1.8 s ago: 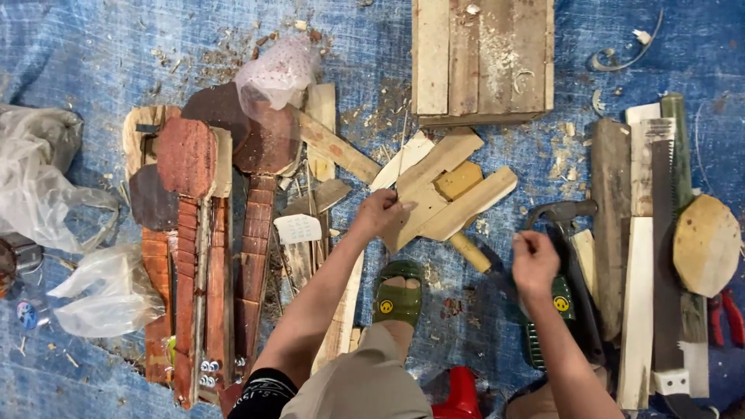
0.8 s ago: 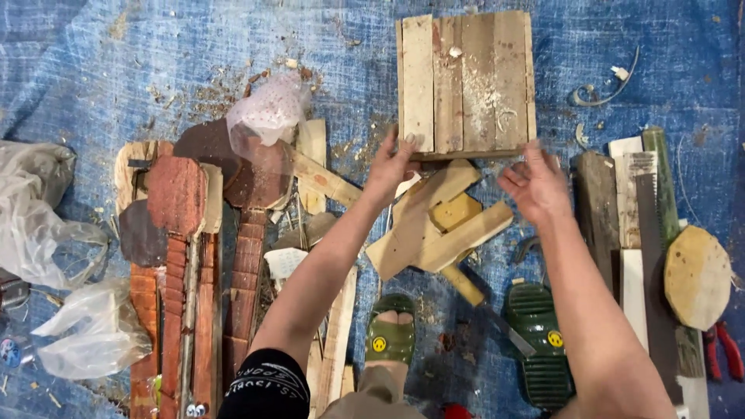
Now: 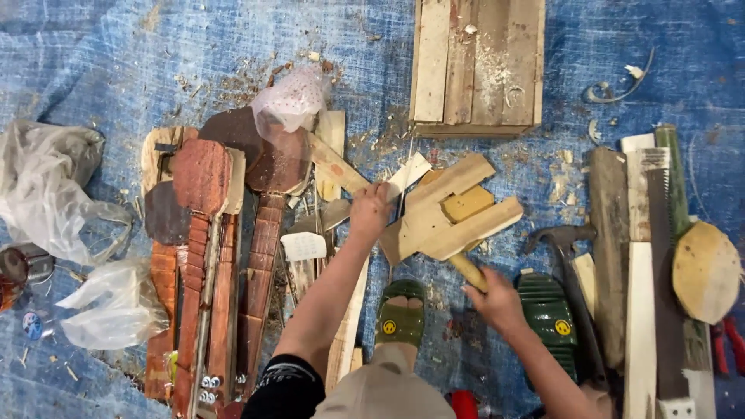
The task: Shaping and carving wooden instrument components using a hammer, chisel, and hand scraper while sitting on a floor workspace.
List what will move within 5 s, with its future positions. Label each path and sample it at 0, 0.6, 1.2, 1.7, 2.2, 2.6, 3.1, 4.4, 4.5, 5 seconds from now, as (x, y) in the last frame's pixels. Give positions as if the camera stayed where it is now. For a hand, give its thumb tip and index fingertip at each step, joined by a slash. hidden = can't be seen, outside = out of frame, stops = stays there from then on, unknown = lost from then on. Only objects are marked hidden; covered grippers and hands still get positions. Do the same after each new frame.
wooden-handled chisel: (483, 286) (494, 281) (538, 340) outside outside (416, 330) (453, 262) (456, 247) (458, 240) (456, 230)
left hand: (392, 208)/(387, 187) (358, 251)/(362, 249) (369, 218)/(384, 225) (425, 294)/(425, 230) (528, 386)/(545, 335) (414, 280)/(408, 248) (430, 233)/(421, 210) (438, 226)/(440, 196) (440, 224)/(436, 197) (440, 210)/(430, 186)
right hand: (466, 289)/(480, 272) (476, 278)/(489, 269) (514, 300)/(522, 296) (568, 344)/(579, 340) (482, 309)/(493, 287) (522, 240)/(534, 237) (561, 295)/(576, 294) (478, 271)/(480, 269) (519, 273)/(525, 271) (549, 293)/(565, 293)

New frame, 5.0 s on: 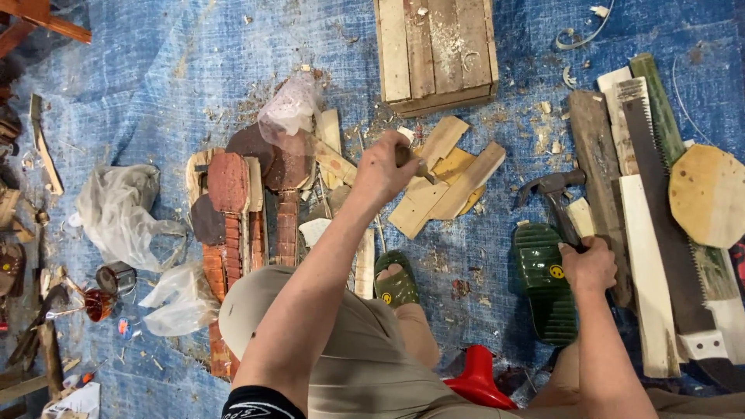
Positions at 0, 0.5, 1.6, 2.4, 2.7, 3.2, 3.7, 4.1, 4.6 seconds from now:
wooden-handled chisel: (412, 162) (409, 154) (420, 161) (423, 165) (423, 166) (427, 162) (421, 163) (413, 158) (423, 160)
left hand: (418, 164)/(407, 145) (413, 155)/(401, 137) (430, 166)/(413, 148) (430, 173)/(415, 151) (430, 173)/(413, 151) (444, 168)/(429, 149) (442, 167)/(435, 154) (439, 162)/(428, 148) (445, 162)/(433, 148)

